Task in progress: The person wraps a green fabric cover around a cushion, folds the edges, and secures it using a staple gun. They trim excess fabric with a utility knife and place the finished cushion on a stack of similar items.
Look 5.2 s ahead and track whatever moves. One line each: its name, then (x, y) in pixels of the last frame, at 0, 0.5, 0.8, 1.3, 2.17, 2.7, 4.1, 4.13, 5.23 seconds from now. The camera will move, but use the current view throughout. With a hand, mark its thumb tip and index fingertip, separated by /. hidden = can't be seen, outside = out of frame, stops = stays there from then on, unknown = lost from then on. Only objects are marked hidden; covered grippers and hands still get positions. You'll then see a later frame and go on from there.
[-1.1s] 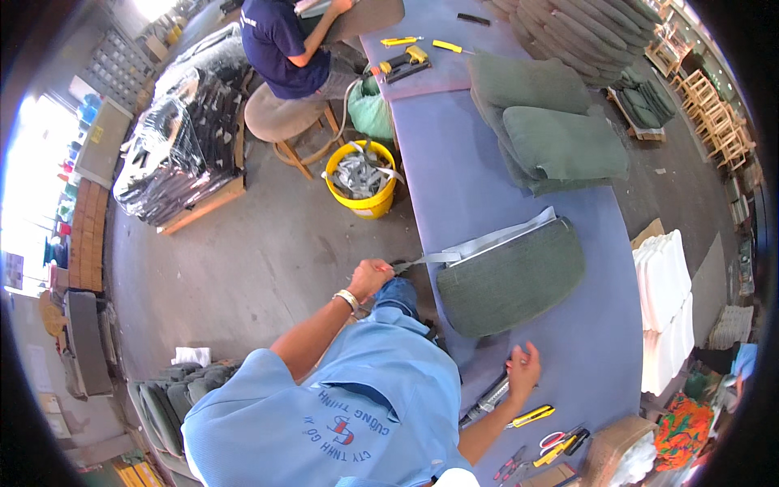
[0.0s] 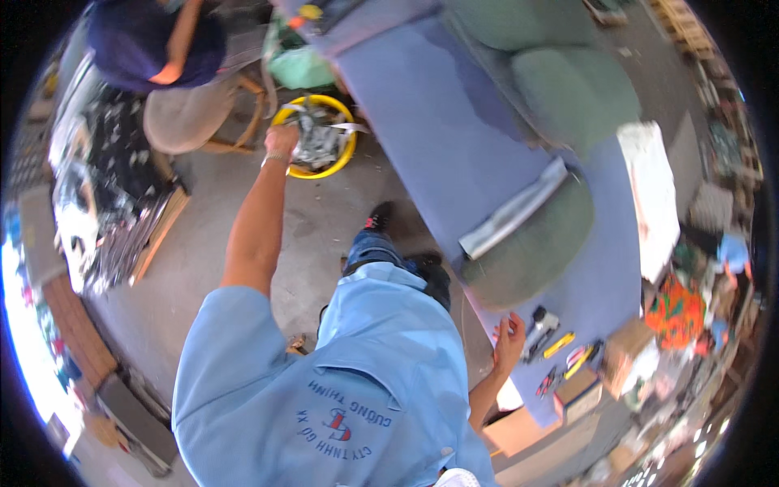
green fabric-covered cushion: (531, 241) (531, 241) (531, 241) (534, 242) (546, 259) (544, 268) (513, 292) (511, 287) (719, 114)
silver pneumatic staple gun: (539, 332) (539, 332) (542, 327) (580, 378) (580, 378) (580, 378) (580, 378) (580, 378) hidden
left hand: (292, 128)/(284, 132) (417, 203)/(418, 201) (459, 203)/(454, 194) (473, 256)/(459, 255) (488, 277)/(484, 267) (501, 274)/(487, 253) (436, 239)/(437, 233) (435, 239)/(435, 234) (497, 133)/(488, 117)
right hand: (501, 318)/(509, 312) (501, 324)/(510, 320) (513, 320)/(517, 316) (522, 304)/(522, 294) (528, 293)/(556, 273) (559, 291)/(563, 265) (591, 313)/(574, 295) (582, 314)/(568, 298) (693, 242)/(688, 219)

